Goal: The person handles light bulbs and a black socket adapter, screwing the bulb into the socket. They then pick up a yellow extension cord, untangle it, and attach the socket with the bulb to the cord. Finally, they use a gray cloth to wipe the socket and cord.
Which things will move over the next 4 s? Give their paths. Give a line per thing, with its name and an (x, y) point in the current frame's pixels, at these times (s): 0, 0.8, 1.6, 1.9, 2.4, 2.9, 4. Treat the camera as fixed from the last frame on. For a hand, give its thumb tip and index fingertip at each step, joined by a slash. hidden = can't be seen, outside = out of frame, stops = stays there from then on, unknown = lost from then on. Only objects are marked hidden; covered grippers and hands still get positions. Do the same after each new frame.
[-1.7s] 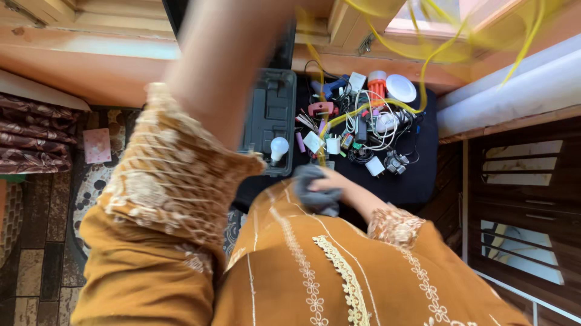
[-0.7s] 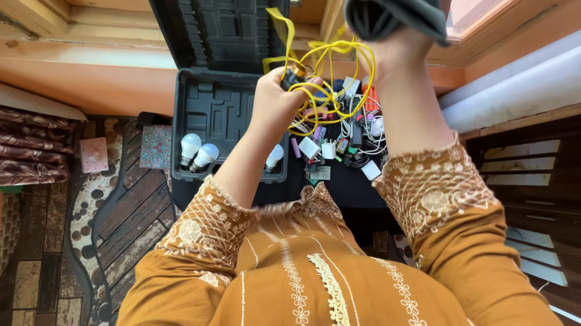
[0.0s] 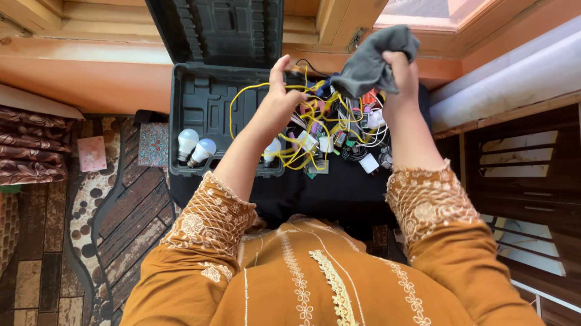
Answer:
gray cloth: (372, 62) (338, 117) (329, 132) (330, 136) (331, 128) (341, 116) (343, 125)
yellow cord with black bulb socket: (304, 113) (314, 128) (309, 125) (306, 124) (304, 131) (306, 123) (313, 117)
left hand: (303, 101)/(287, 58) (314, 105)/(326, 112) (310, 131)/(311, 111) (306, 130)/(304, 112) (309, 139)/(304, 119) (305, 132)/(300, 111) (313, 127)/(310, 97)
right hand: (389, 57)/(387, 43) (337, 119)/(346, 94) (333, 132)/(345, 110) (333, 136)/(346, 110) (332, 128)/(346, 100) (336, 118)/(345, 92) (330, 126)/(345, 102)

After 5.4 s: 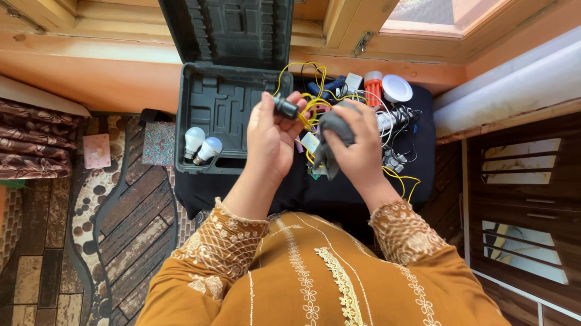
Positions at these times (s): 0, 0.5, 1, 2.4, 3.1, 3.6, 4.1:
gray cloth: (334, 131) (332, 139) (336, 123) (321, 135) (336, 97) (340, 101) (344, 87)
yellow cord with black bulb socket: (298, 112) (321, 97) (326, 97) (297, 79) (305, 71) (305, 68) (314, 49)
left hand: (263, 96)/(280, 95) (311, 120)/(320, 104) (318, 120)/(328, 113) (280, 96)/(308, 78) (289, 97)/(313, 78) (288, 92)/(316, 73) (292, 74)/(322, 58)
right hand: (323, 132)/(333, 108) (324, 139)/(333, 112) (331, 127)/(344, 101) (313, 132)/(320, 107) (321, 107)/(334, 81) (326, 107)/(340, 82) (331, 94)/(346, 66)

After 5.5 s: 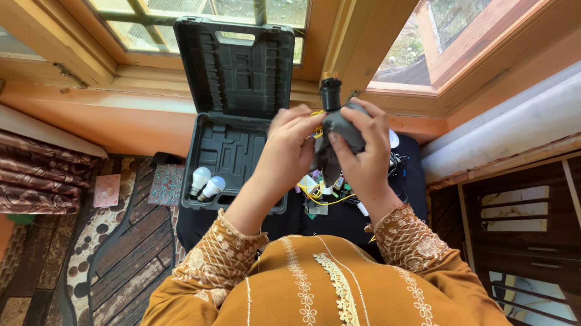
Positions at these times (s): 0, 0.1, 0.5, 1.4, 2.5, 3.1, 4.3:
gray cloth: (340, 134) (343, 133) (325, 146) (336, 140) (341, 143) (335, 141) (324, 139)
yellow cord with black bulb socket: (325, 107) (326, 108) (312, 112) (320, 123) (324, 125) (319, 124) (309, 120)
left hand: (310, 137)/(324, 114) (313, 135)/(323, 114) (295, 122)/(298, 110) (305, 130)/(303, 117) (324, 147)/(325, 131) (311, 135)/(318, 137) (297, 130)/(316, 134)
right hand: (334, 133)/(346, 112) (335, 131)/(348, 110) (315, 148)/(323, 127) (322, 146)/(331, 125) (325, 149)/(337, 124) (324, 148)/(335, 124) (310, 149)/(317, 128)

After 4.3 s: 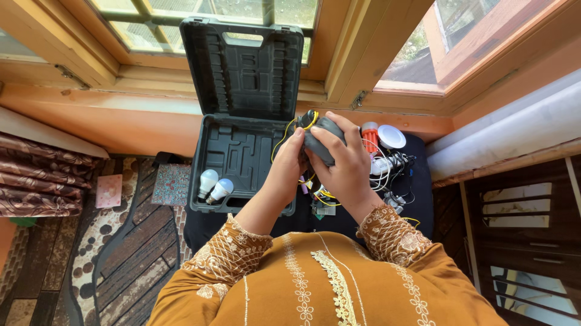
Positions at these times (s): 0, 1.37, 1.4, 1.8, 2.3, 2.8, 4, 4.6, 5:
gray cloth: (323, 140) (320, 143) (319, 143) (321, 139) (322, 138) (311, 147) (307, 180) (308, 170) (308, 163)
yellow cord with black bulb socket: (308, 121) (298, 120) (297, 121) (303, 118) (300, 114) (299, 121) (296, 149) (299, 143) (297, 140)
left hand: (297, 131)/(315, 135) (303, 129)/(314, 124) (303, 128)/(314, 125) (298, 117)/(315, 122) (295, 116)/(313, 117) (291, 121)/(308, 125) (284, 146)/(304, 148) (287, 145)/(305, 148) (283, 140)/(302, 144)
right hand: (309, 149)/(316, 129) (307, 154)/(306, 134) (308, 154)/(307, 134) (313, 150)/(314, 131) (311, 149)/(315, 128) (301, 157)/(301, 137) (298, 188)/(297, 174) (301, 178)/(301, 164) (301, 171)/(304, 154)

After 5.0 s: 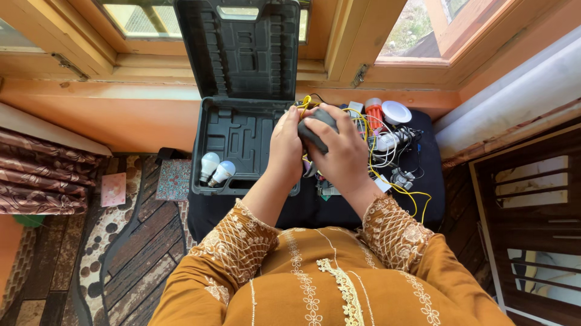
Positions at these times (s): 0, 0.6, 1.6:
gray cloth: (317, 129) (333, 127) (325, 134)
yellow cord with black bulb socket: (304, 108) (298, 119) (296, 124)
left hand: (289, 108)/(310, 112) (285, 112)/(302, 115) (283, 118)/(299, 120)
right hand: (310, 140)/(313, 118) (319, 137)/(325, 116) (313, 143)/(318, 123)

